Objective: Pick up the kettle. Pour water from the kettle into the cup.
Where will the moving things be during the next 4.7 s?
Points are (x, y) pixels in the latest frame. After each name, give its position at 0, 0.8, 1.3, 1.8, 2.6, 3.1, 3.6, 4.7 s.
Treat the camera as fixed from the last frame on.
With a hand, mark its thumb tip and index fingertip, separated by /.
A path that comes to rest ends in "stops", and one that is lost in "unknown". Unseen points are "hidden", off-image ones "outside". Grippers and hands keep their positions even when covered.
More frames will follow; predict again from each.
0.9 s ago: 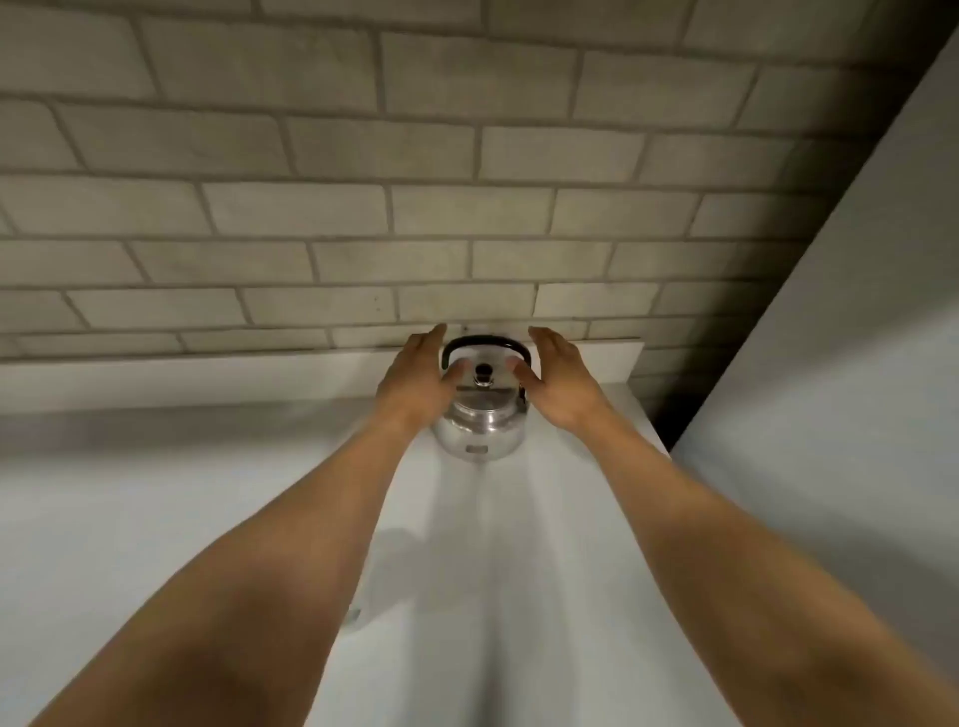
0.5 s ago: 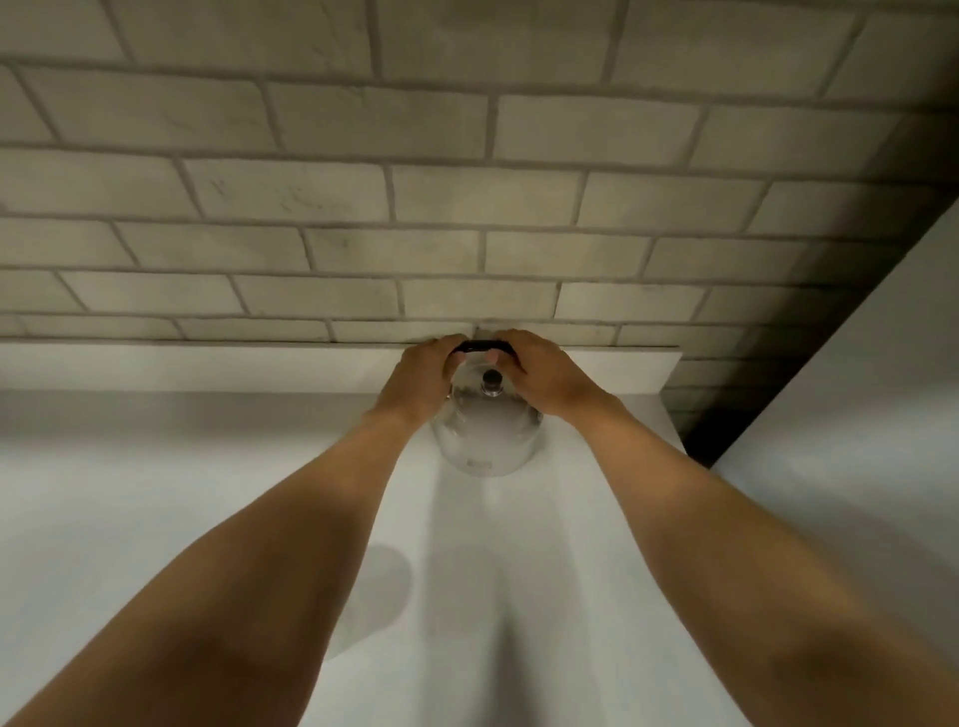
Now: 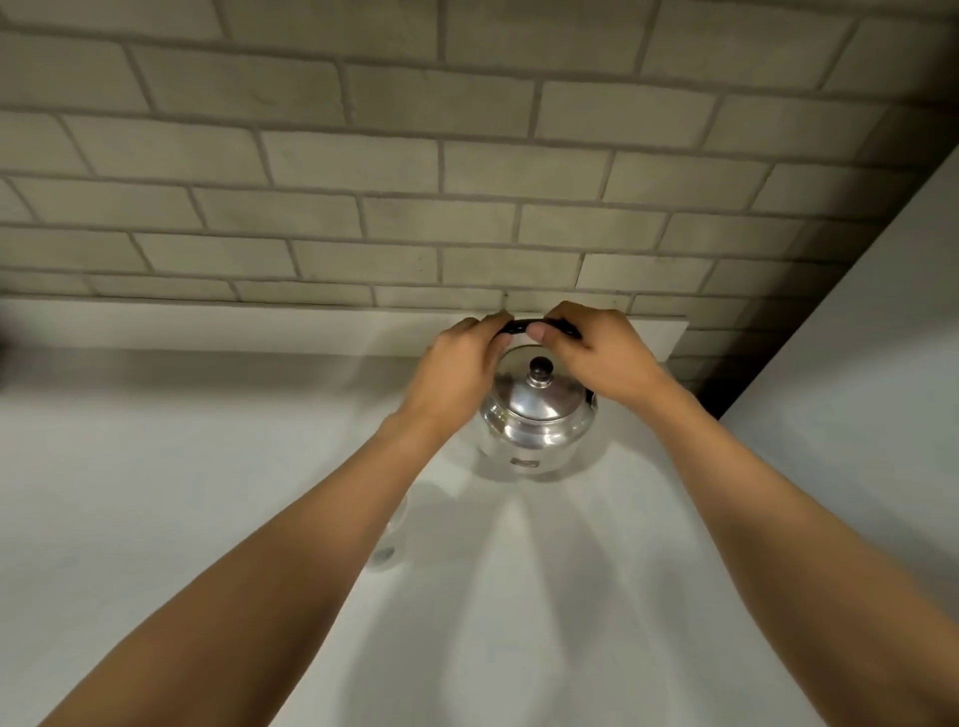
silver kettle with black handle: (535, 408) (534, 543) (515, 516) (519, 486) (532, 483) (534, 475) (526, 471) (524, 468)
left hand: (505, 333)/(509, 313) (527, 580)/(507, 505) (501, 533)/(475, 466) (492, 507)/(462, 447) (496, 505)/(461, 448) (494, 498)/(460, 444) (488, 493)/(456, 442) (482, 490)/(454, 440)
right hand: (534, 322)/(544, 339) (509, 443)/(524, 447) (414, 415)/(442, 398) (358, 419)/(396, 400) (351, 427)/(394, 408) (355, 422)/(399, 403) (347, 423)/(396, 403) (340, 423)/(385, 397)

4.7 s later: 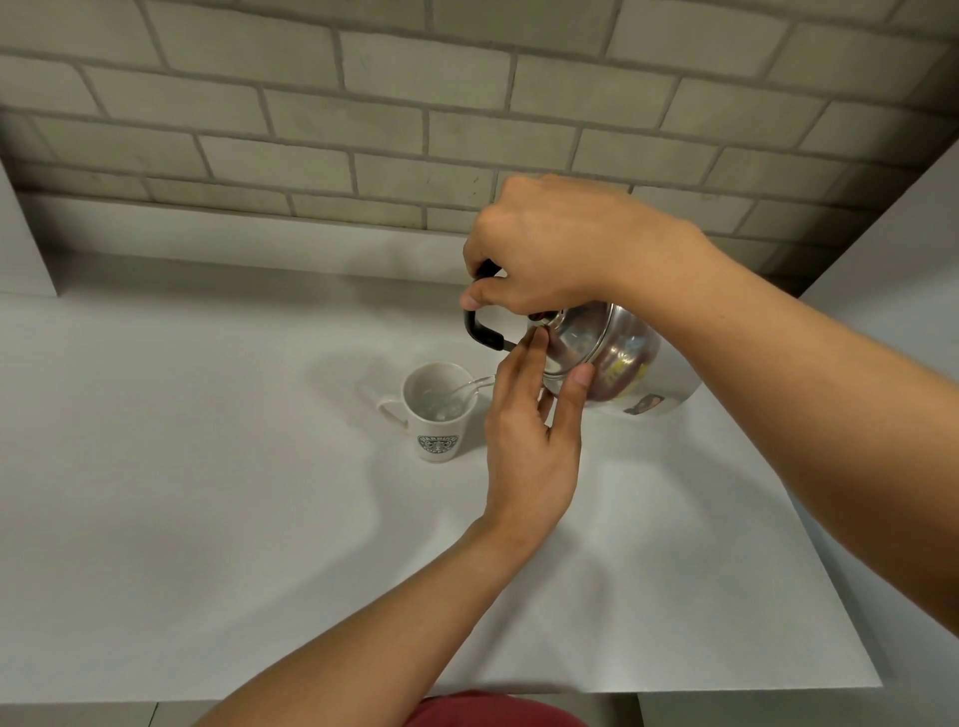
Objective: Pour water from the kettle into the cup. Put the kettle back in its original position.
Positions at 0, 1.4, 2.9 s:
silver kettle with black handle: (610, 346) (605, 387) (556, 286)
left hand: (572, 364)/(540, 327) (535, 330)/(515, 290) (532, 234)/(540, 225)
right hand: (455, 296)/(486, 281) (599, 281)/(597, 287) (599, 241)/(589, 234)

